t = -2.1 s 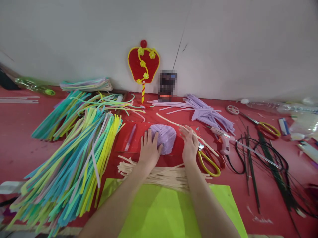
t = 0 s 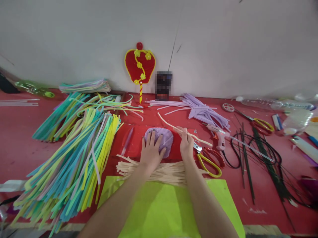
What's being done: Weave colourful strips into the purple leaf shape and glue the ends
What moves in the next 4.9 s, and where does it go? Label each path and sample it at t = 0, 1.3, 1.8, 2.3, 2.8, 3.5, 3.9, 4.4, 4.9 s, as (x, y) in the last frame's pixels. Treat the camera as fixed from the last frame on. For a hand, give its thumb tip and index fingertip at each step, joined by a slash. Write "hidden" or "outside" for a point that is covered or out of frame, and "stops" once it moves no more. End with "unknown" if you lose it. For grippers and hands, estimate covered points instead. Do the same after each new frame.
beige pipe cleaner: (183, 132) (191, 128) (189, 123) (192, 126) (195, 125) (191, 126) (189, 125) (189, 124) (190, 127)
left hand: (164, 148)/(162, 136) (153, 132)/(155, 132) (157, 131)/(158, 130) (153, 128)/(154, 128) (153, 128)/(156, 127) (150, 127)/(152, 125) (149, 127)/(150, 126) (151, 128)/(151, 127) (153, 129)/(154, 127)
right hand: (185, 129)/(177, 130) (177, 130)/(173, 134) (176, 127)/(173, 133) (176, 128)/(172, 133) (176, 128)/(172, 133) (174, 129)/(171, 135) (172, 130)/(169, 136) (175, 129)/(172, 135) (179, 128)/(176, 131)

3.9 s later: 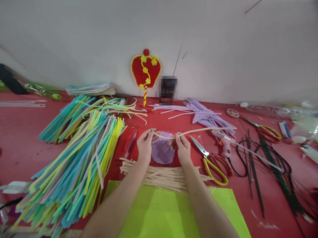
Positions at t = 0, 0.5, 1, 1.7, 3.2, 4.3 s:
beige pipe cleaner: (195, 130) (195, 129) (196, 133) (196, 132) (208, 127) (204, 126)
left hand: (154, 131)/(154, 130) (156, 132)/(156, 132) (158, 134)/(159, 131) (160, 135)/(160, 136) (172, 147)/(169, 147) (170, 142)/(168, 142)
right hand: (177, 135)/(174, 141) (180, 134)/(176, 140) (185, 133)/(181, 136) (185, 132)/(181, 135) (186, 133)/(181, 137) (176, 136)/(174, 143)

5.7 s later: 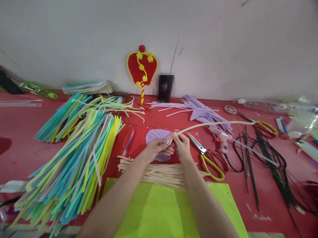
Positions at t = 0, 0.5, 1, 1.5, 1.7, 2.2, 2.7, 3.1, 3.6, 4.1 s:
beige pipe cleaner: (207, 124) (207, 123) (206, 121) (216, 116) (216, 119) (216, 113) (218, 117) (217, 113) (213, 138) (217, 134)
left hand: (171, 143)/(170, 146) (171, 144)/(169, 147) (171, 145)/(168, 147) (171, 141)/(169, 143) (166, 139)/(166, 140) (169, 143)/(169, 142) (166, 137)/(163, 138) (170, 142)/(167, 143) (166, 138)/(163, 143) (162, 140)/(164, 136)
right hand: (173, 134)/(170, 140) (173, 134)/(171, 140) (174, 133)/(171, 140) (174, 133)/(172, 139) (173, 134)/(171, 140) (172, 134)/(171, 140) (173, 133)/(172, 140) (174, 132)/(172, 139) (166, 138)/(167, 138) (165, 135)/(168, 138)

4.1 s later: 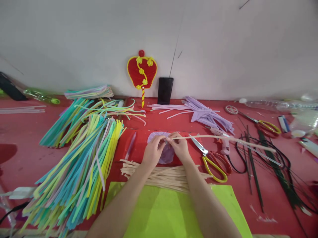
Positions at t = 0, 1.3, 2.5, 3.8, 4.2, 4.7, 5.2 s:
beige pipe cleaner: (219, 137) (198, 115) (200, 108) (213, 116) (205, 122) (195, 124) (203, 131)
left hand: (164, 143)/(166, 139) (164, 146)/(164, 145) (167, 147)/(167, 146) (164, 145)/(165, 149) (163, 144)/(163, 148) (163, 145)/(164, 149) (161, 145)/(155, 132)
right hand: (167, 139)/(169, 141) (174, 138)/(170, 141) (174, 136)/(171, 139) (175, 136)/(172, 138) (172, 137)/(169, 139) (167, 141)/(167, 144) (177, 134)/(174, 139)

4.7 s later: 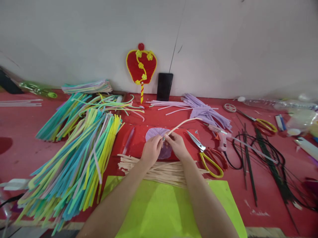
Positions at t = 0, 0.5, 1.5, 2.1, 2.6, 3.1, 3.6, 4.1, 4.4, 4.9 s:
purple pipe-cleaner leaf shape: (160, 143) (161, 143) (165, 147) (163, 151) stops
beige pipe cleaner: (193, 119) (201, 126) (224, 134) (193, 105) (195, 117) (185, 113) (180, 108) (205, 107) (197, 111) (202, 104)
left hand: (161, 140)/(162, 145) (159, 140)/(154, 128) (153, 136)/(153, 129) (160, 134)/(162, 133) (158, 133)/(158, 132) (156, 134)/(158, 133) (156, 134)/(160, 132) (160, 132)/(160, 134) (158, 130)/(160, 132) (158, 131)/(158, 133)
right hand: (165, 136)/(165, 139) (175, 129)/(172, 135) (192, 130)/(187, 132) (163, 128)/(165, 131) (165, 127)/(166, 132) (164, 128)/(165, 134) (164, 127)/(165, 133) (166, 126)/(167, 132) (168, 125)/(168, 131) (164, 128)/(164, 131)

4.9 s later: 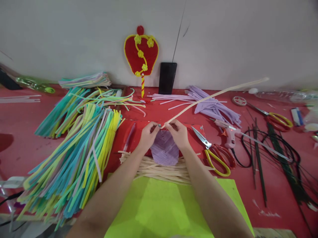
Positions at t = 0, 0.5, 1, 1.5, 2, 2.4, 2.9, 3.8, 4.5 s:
beige pipe cleaner: (210, 97) (196, 93) (198, 90) (205, 85) (212, 87) (205, 101) (219, 107) (210, 90) (183, 95)

